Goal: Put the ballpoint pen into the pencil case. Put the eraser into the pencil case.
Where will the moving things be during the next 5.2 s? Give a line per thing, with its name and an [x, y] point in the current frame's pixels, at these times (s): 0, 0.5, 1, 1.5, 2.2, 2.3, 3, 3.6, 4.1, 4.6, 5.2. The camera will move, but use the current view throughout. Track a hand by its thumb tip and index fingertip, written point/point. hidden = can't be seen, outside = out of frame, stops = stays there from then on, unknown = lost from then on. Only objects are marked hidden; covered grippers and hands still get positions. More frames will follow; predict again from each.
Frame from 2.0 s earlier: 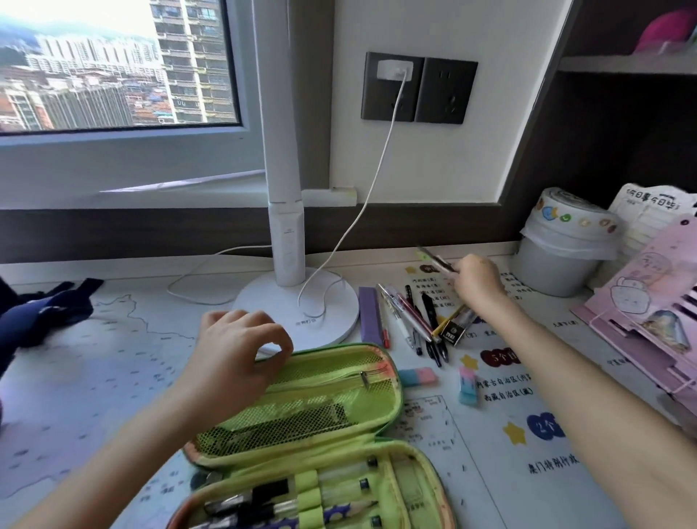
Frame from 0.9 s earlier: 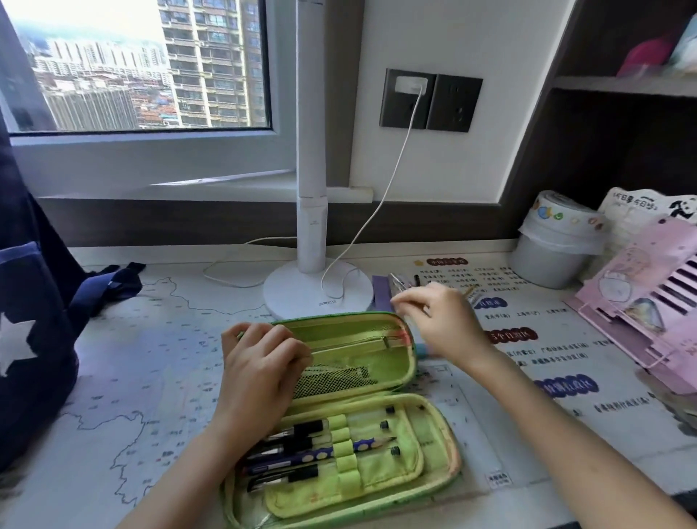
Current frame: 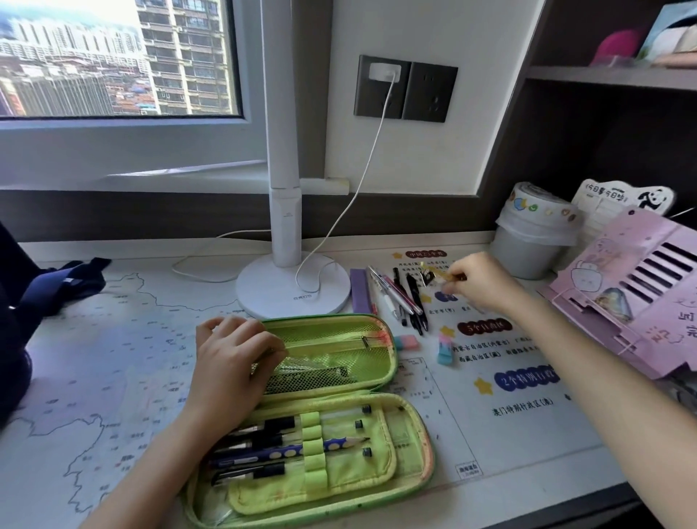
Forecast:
green pencil case: [308, 409] [318, 410] [317, 410] [320, 403] [304, 425] [307, 420] [310, 411] [318, 403] [316, 409] [322, 408] [318, 401]
yellow pencil: [444, 274] [265, 292] [325, 261] [334, 372] [254, 505] [211, 524] [313, 499] [307, 492] stops
purple rectangular box: [359, 291] [359, 291] [359, 291] [359, 291] [359, 291] [359, 291] [359, 291] [359, 291] [359, 284] [375, 278] [335, 345]
clear lead case with black cap: [433, 278] [290, 316] hidden hidden hidden hidden hidden hidden hidden hidden hidden
left hand: [283, 345]/[279, 352] [286, 351]/[282, 356] [280, 347]/[278, 357] [286, 349]/[276, 336] [219, 482]/[222, 480] [191, 498]/[202, 482] [292, 497]/[263, 488] [281, 336]/[273, 340] [294, 356]/[279, 363] [285, 354]/[278, 350] [268, 317]/[266, 323]
right hand: [438, 287]/[445, 292] [264, 311]/[285, 318] [313, 267]/[328, 288] [346, 388]/[343, 390] [322, 452]/[319, 423] [356, 427]/[350, 416] [369, 433]/[359, 426] [358, 345]/[373, 351] [350, 298]/[374, 308] [374, 299]/[374, 310] [357, 353]/[353, 326]

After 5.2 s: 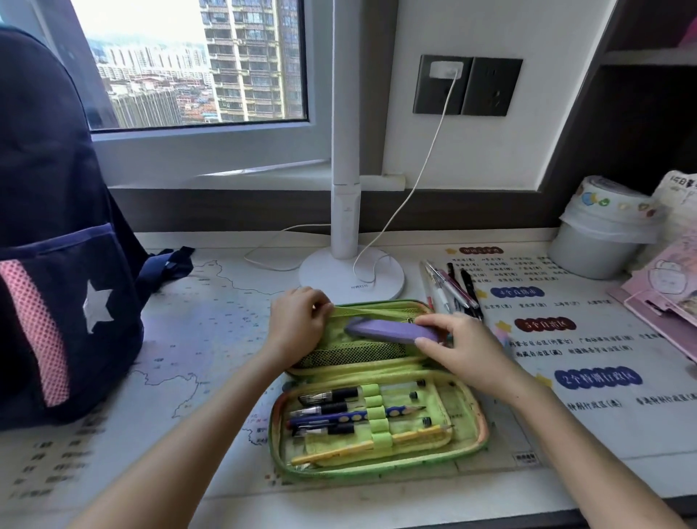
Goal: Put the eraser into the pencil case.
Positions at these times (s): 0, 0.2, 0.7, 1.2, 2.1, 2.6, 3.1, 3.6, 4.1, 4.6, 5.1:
green pencil case: [374, 382] [374, 382] [374, 375] [382, 376] [372, 378] [370, 376] [375, 377] [340, 383] stops
purple rectangular box: [392, 329] [361, 325] [350, 323] [378, 319] [326, 323] hidden hidden hidden hidden hidden hidden
red and white pen bunch: [450, 284] [450, 284] [450, 284] [450, 284] [450, 284] [450, 284] [450, 284] [450, 286] [428, 277] [328, 447] [319, 443]
left hand: [329, 302]/[327, 307] [332, 304]/[330, 311] [326, 305]/[327, 309] [386, 325]/[387, 303] [389, 334]/[392, 336] [270, 319]/[279, 316] [295, 345]/[311, 309] [252, 345]/[271, 311] [240, 332]/[253, 313] [293, 419]/[315, 383] [288, 366]/[304, 343]
right hand: [413, 338]/[409, 313] [377, 333]/[381, 313] [393, 323]/[395, 328] [443, 308]/[433, 304] [445, 322]/[433, 316] [443, 322]/[431, 319] [486, 319]/[504, 314] [465, 302]/[473, 305] [452, 303]/[449, 315] [369, 453]/[362, 440] [435, 313]/[436, 312]

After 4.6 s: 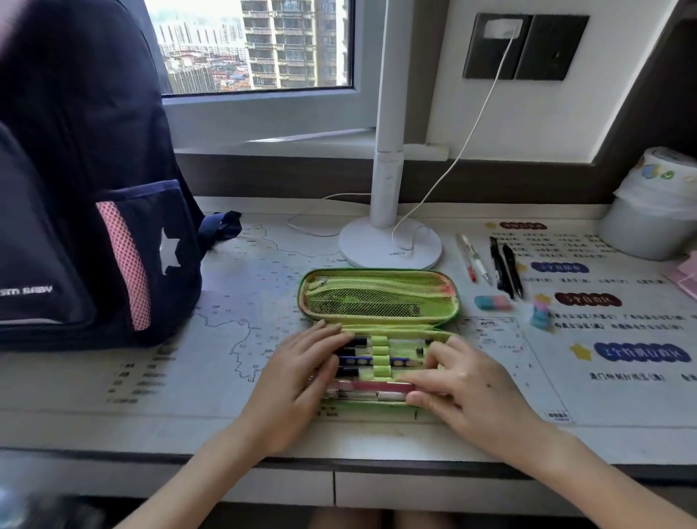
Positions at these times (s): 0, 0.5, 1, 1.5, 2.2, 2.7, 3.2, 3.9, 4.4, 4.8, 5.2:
white and red-tipped pen bunch: [472, 260] [472, 260] [461, 249] [368, 345] [361, 361] stops
black pen bunch: [505, 269] [505, 269] [505, 269] [505, 269] [505, 269] [497, 256] [492, 243] [350, 339] [343, 348] [355, 345] [355, 345]
black-capped clear pen: [497, 256] [497, 256] [497, 256] [497, 256] [497, 256] [497, 256] [497, 256] [497, 256] [497, 256] [503, 260] [480, 243]
left hand: [341, 356]/[359, 330] [336, 312]/[351, 292] [347, 275]/[361, 261] [313, 294]/[328, 287] [346, 317]/[360, 308] [362, 302]/[374, 299] [345, 295]/[356, 291] [308, 296]/[326, 296] [320, 311]/[341, 315] [372, 338]/[382, 322] [334, 314]/[352, 289]
right hand: [408, 393]/[399, 385] [474, 278]/[474, 278] [463, 266]/[475, 264] [388, 352]/[393, 348] [435, 274]/[434, 262] [505, 273]/[513, 280] [485, 254]/[487, 264] [353, 343]/[340, 322] [373, 350]/[356, 335] [502, 273]/[515, 282] [503, 266]/[494, 256]

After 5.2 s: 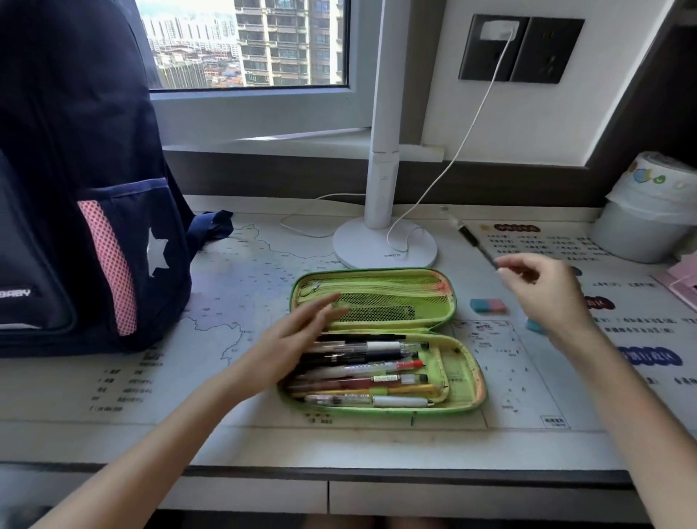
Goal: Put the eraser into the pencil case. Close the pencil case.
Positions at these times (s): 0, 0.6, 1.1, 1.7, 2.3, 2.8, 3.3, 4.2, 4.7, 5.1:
green pencil case: [379, 338] [379, 338] [378, 338] [376, 337] [375, 339] [379, 360] [383, 370] [381, 354] [368, 352] [351, 339]
black-capped clear pen: [477, 245] [349, 390] [354, 390] [354, 390] [354, 390] [354, 390] hidden hidden hidden hidden
pink and blue eraser: [535, 324] [535, 324] [539, 315] [459, 383] [459, 383] [459, 383] hidden hidden hidden hidden
pink and blue eraser: [488, 305] [488, 305] [488, 305] [485, 306] [473, 331] [460, 358] hidden hidden hidden hidden
left hand: [328, 318]/[347, 293] [323, 314]/[338, 295] [309, 279]/[323, 273] [302, 280]/[308, 273] [351, 262]/[345, 264] [341, 328]/[335, 311] [322, 394]/[336, 360] [327, 302]/[325, 317] [282, 373]/[285, 382] [370, 346]/[354, 373]
right hand: [500, 269]/[491, 259] [389, 382]/[380, 360] [526, 312]/[524, 305] [484, 296]/[484, 283] [436, 341]/[451, 345] [462, 310]/[454, 272] [412, 400]/[424, 342] [393, 398]/[387, 307] [379, 391]/[379, 307] [376, 357]/[360, 294]

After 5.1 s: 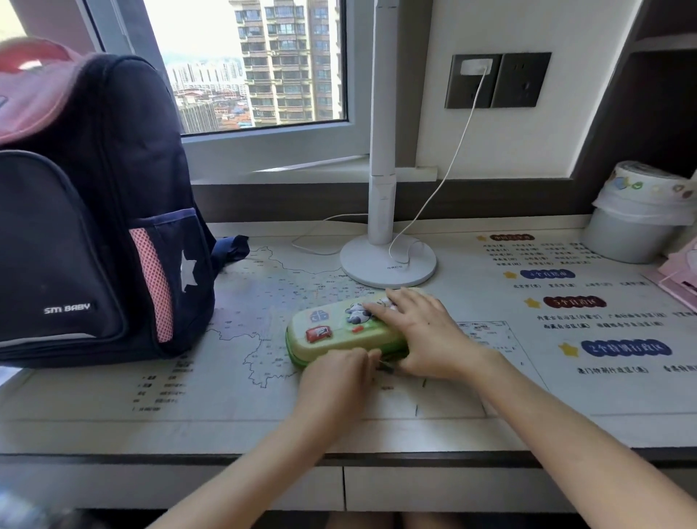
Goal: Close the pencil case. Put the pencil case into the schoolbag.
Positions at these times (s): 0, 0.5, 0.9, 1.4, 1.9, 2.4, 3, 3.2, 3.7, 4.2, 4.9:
green pencil case: [354, 328] [370, 329] [377, 346] [391, 351] [431, 326] [544, 302] stops
navy and pink schoolbag: [98, 213] [98, 213] [98, 213] [98, 213] [98, 213] [98, 213] [89, 259] [81, 271] [188, 209] [353, 289] [293, 288]
left hand: [374, 344]/[362, 369] [356, 378]/[373, 294] [349, 389]/[380, 309] [349, 394]/[397, 319] [334, 323]/[343, 271] [182, 214]/[137, 157] [53, 182]/[34, 120] [18, 224]/[2, 138] [142, 264]/[219, 168] [271, 291]/[343, 295] [202, 264]/[187, 228]
right hand: [381, 356]/[364, 300] [371, 369]/[385, 382] [464, 381]/[474, 401] [422, 316]/[416, 315] [436, 360]/[435, 296] [373, 265]/[389, 228] [20, 54]/[92, 45] [13, 91]/[48, 67] [280, 126]/[290, 106] [360, 379]/[361, 361] [405, 342]/[403, 310]

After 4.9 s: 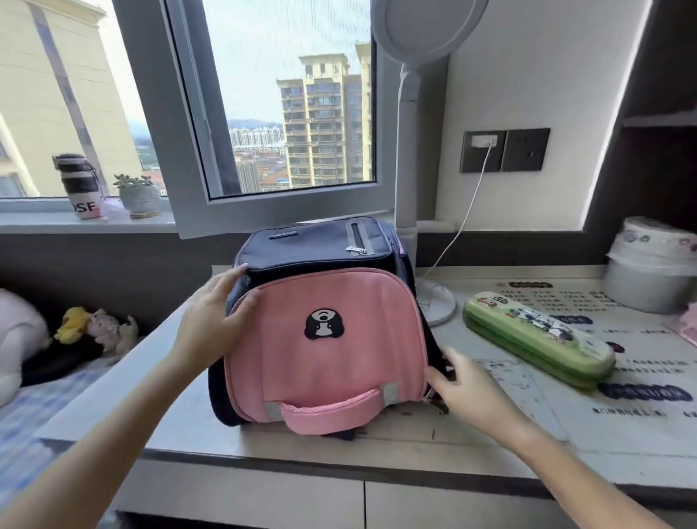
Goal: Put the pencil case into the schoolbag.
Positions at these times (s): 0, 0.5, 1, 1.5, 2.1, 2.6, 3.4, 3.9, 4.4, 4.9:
green pencil case: [538, 338] [538, 338] [538, 338] [538, 338] [538, 338] [538, 338] [530, 328] [423, 272] [322, 262] [343, 257]
navy and pink schoolbag: [325, 322] [333, 334] [340, 348] [356, 345] [361, 337] [360, 341] [337, 334] [349, 337] [355, 346] [359, 345]
left hand: [260, 292]/[249, 265] [264, 275]/[257, 260] [271, 263]/[274, 275] [290, 266]/[296, 269] [292, 290]/[284, 307] [249, 253]/[240, 260] [320, 274]/[320, 263] [307, 205]/[308, 217] [306, 212]/[311, 217] [322, 226]/[319, 231]
right hand: [421, 365]/[420, 339] [388, 245]/[376, 236] [401, 249]/[406, 252] [309, 277]/[309, 297] [349, 293]/[354, 269] [352, 305]/[349, 279] [504, 348]/[520, 301] [419, 319]/[415, 256] [328, 298]/[315, 242] [389, 269]/[423, 224]

